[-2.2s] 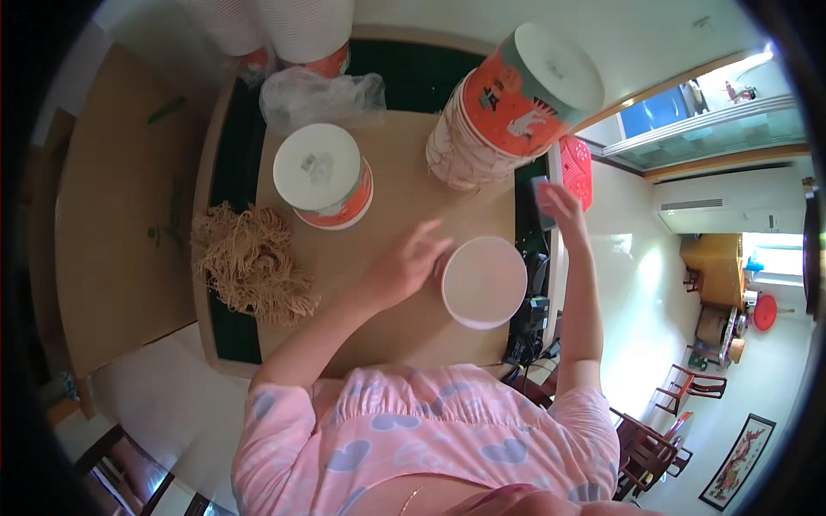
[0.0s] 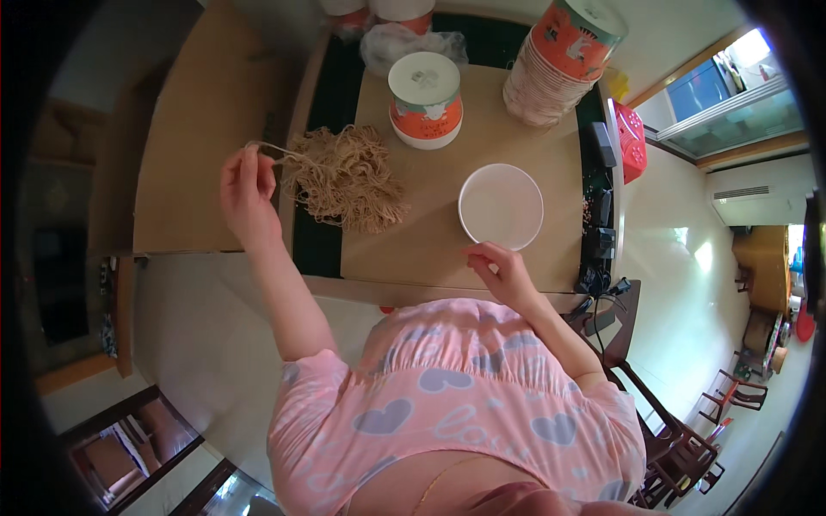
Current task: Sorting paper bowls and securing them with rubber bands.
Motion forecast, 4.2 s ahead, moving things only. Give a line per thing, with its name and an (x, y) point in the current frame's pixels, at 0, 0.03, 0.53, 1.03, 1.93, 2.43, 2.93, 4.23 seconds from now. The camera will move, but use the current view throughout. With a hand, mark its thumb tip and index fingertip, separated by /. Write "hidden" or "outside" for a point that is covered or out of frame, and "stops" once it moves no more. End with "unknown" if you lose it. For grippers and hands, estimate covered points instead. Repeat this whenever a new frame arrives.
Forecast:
orange and green paper bowl: (501, 208) (501, 208) (501, 208) (501, 208) (501, 208) (501, 208) (487, 198) (484, 201)
tan piece of string: (281, 150) (281, 150) (468, 263) (565, 217) (540, 238) (540, 238) (556, 226) (521, 256)
left hand: (245, 150)/(255, 151) (258, 153)/(267, 153) (451, 286)/(446, 284) (474, 305)/(471, 300) (537, 201)/(535, 210) (521, 205)/(512, 204) (507, 225)/(508, 195) (513, 210)/(512, 212)
right hand: (480, 260)/(472, 252) (473, 258)/(465, 248) (509, 226)/(497, 234) (569, 205)/(561, 215) (542, 210)/(542, 210) (533, 197)/(532, 199) (517, 205)/(520, 197) (523, 217)/(524, 211)

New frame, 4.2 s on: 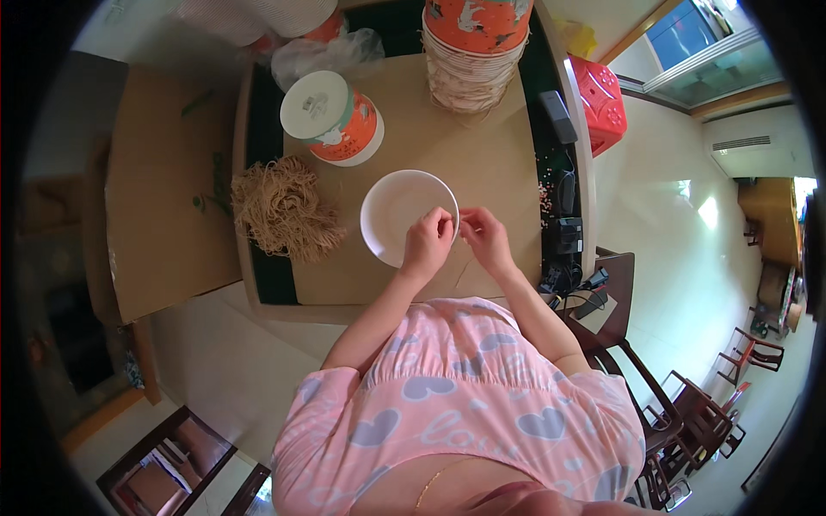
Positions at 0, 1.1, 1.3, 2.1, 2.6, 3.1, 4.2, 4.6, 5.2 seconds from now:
orange and green paper bowl: (409, 218) (422, 224) (421, 221) (415, 216) (414, 217) (413, 218) (412, 222) (408, 223) (410, 237)
tan piece of string: (462, 268) (454, 236) (453, 232) (436, 254) (436, 259) (435, 260) (428, 252) stops
left hand: (447, 219)/(446, 221) (464, 237)/(460, 232) (461, 236)/(464, 231) (446, 209)/(449, 216) (448, 216)/(453, 216) (447, 214)/(451, 211) (428, 231)/(428, 230) (426, 235)/(428, 234) (428, 238)/(428, 237)
right hand: (461, 224)/(462, 217) (457, 217)/(457, 214) (460, 216)/(460, 212) (459, 219)/(457, 212) (459, 221)/(457, 213) (458, 217)/(461, 214) (443, 235)/(441, 227) (441, 238)/(442, 234) (442, 238)/(442, 235)

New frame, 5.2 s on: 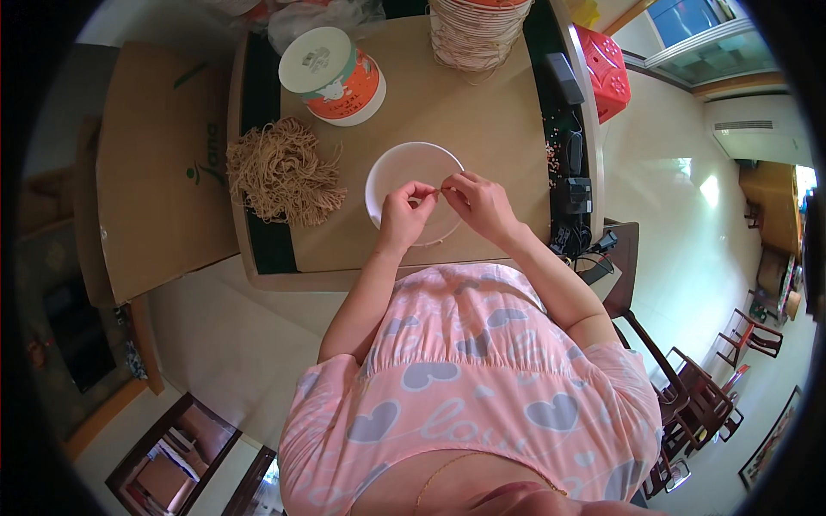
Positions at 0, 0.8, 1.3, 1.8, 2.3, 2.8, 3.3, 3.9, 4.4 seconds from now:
orange and green paper bowl: (416, 192) (412, 192) (411, 192) (410, 192) (412, 192) (413, 193) (413, 192) (410, 190) (443, 167)
tan piece of string: (435, 213) (438, 211) (438, 212) (436, 198) (438, 201) (436, 197) (443, 206) (467, 200) (416, 155)
left hand: (434, 194)/(434, 194) (436, 196)/(435, 192) (436, 197)/(433, 189) (427, 194)/(427, 192) (435, 201)/(431, 193) (427, 198)/(428, 194) (435, 210)/(434, 208) (453, 211)/(464, 210) (387, 195)/(398, 195)
right hand: (450, 193)/(449, 190) (450, 194)/(448, 190) (449, 196)/(448, 192) (450, 197)/(449, 194) (450, 197)/(450, 195) (450, 199)/(451, 195) (452, 204)/(453, 199) (453, 203)/(465, 178) (449, 112)/(443, 105)

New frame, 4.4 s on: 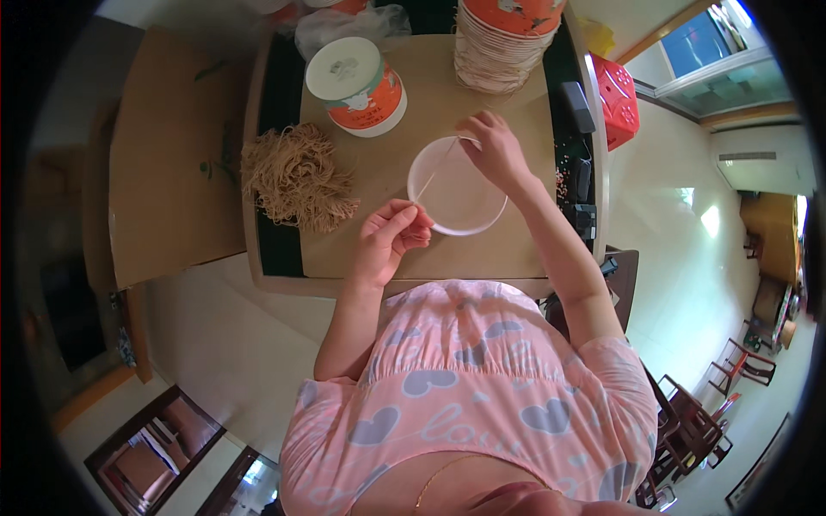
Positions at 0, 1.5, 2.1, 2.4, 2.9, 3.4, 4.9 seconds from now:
orange and green paper bowl: (457, 186) (434, 168) (475, 156) (467, 158) (465, 153) (461, 158) (467, 171)
tan piece of string: (435, 173) (424, 186) (456, 177) (459, 179) (442, 158) (465, 186) (457, 201)
left hand: (404, 209)/(414, 209) (455, 194)/(451, 189) (485, 187)/(481, 178) (488, 191)/(485, 179) (486, 182)/(484, 172) (480, 189)/(480, 180) (481, 203)/(471, 215)
right hand: (467, 134)/(462, 126) (481, 196)/(479, 192) (493, 191)/(495, 180) (492, 192)/(498, 178) (493, 191)/(497, 180) (500, 197)/(500, 184) (490, 218)/(491, 215)

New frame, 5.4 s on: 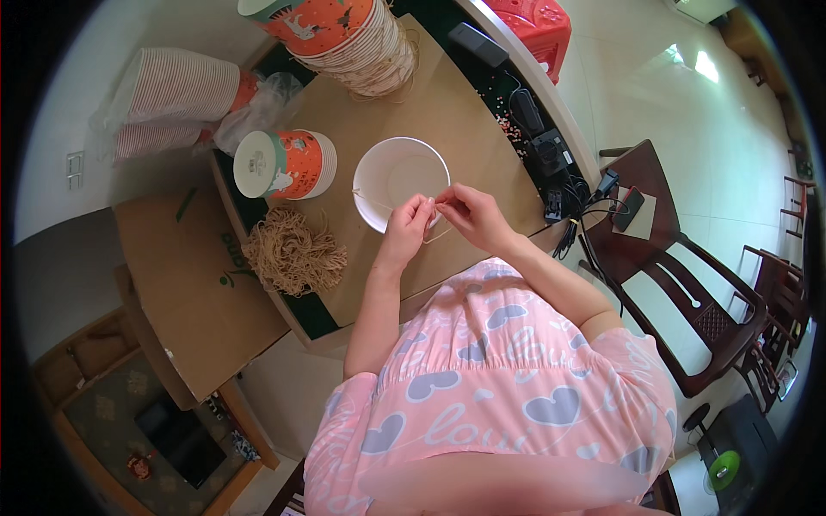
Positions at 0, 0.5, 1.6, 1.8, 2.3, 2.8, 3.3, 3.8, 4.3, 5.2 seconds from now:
tan piece of string: (431, 233) (428, 236) (411, 210) (412, 210) (449, 202) (427, 193) (447, 190) (445, 186) (443, 192) (448, 192)
left hand: (429, 201)/(433, 217) (432, 210)/(432, 215) (422, 207)/(418, 186) (425, 210)/(421, 184) (442, 205)/(443, 200) (426, 196)/(424, 192) (442, 206)/(440, 198) (451, 196)/(444, 200) (433, 193)/(433, 193) (449, 198)/(447, 198)
right hand: (441, 208)/(443, 206) (443, 212)/(445, 209) (433, 191)/(435, 185) (435, 193)/(439, 187) (452, 205)/(455, 198) (439, 193)/(438, 185) (447, 184)/(449, 180) (447, 181)/(448, 182) (448, 187)/(451, 186) (448, 186)/(451, 188)

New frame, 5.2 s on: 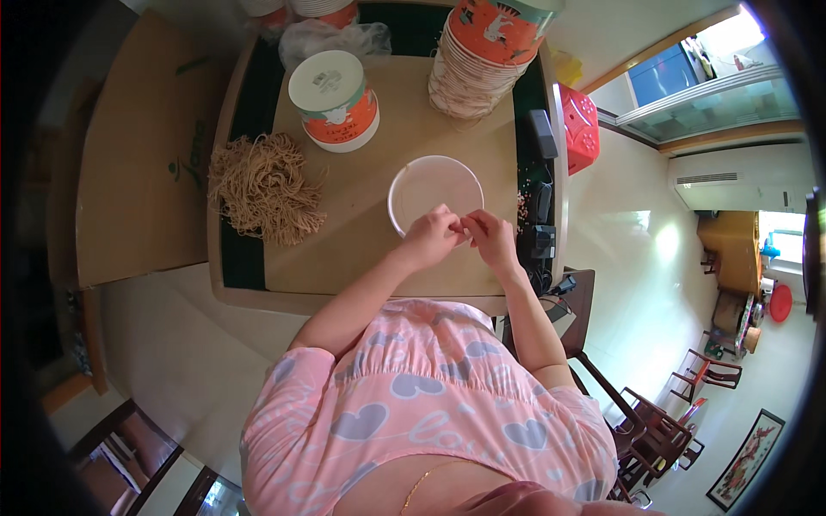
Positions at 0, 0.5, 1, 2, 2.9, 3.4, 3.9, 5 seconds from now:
orange and green paper bowl: (436, 203) (426, 208) (429, 205) (428, 208) (430, 214) stops
tan piece of string: (462, 226) (457, 220) (460, 224) (458, 222) (444, 232) stops
left hand: (460, 231)/(457, 230) (451, 217)/(456, 225) (454, 224)/(457, 224) (454, 223)/(454, 221) (438, 231)/(437, 228) stops
right hand: (467, 221)/(465, 224) (465, 230)/(460, 219) (463, 229)/(464, 225) (463, 228)/(466, 225) (454, 237)/(456, 234) (452, 243)/(450, 229) (453, 238)/(455, 233) (452, 236)/(453, 228)

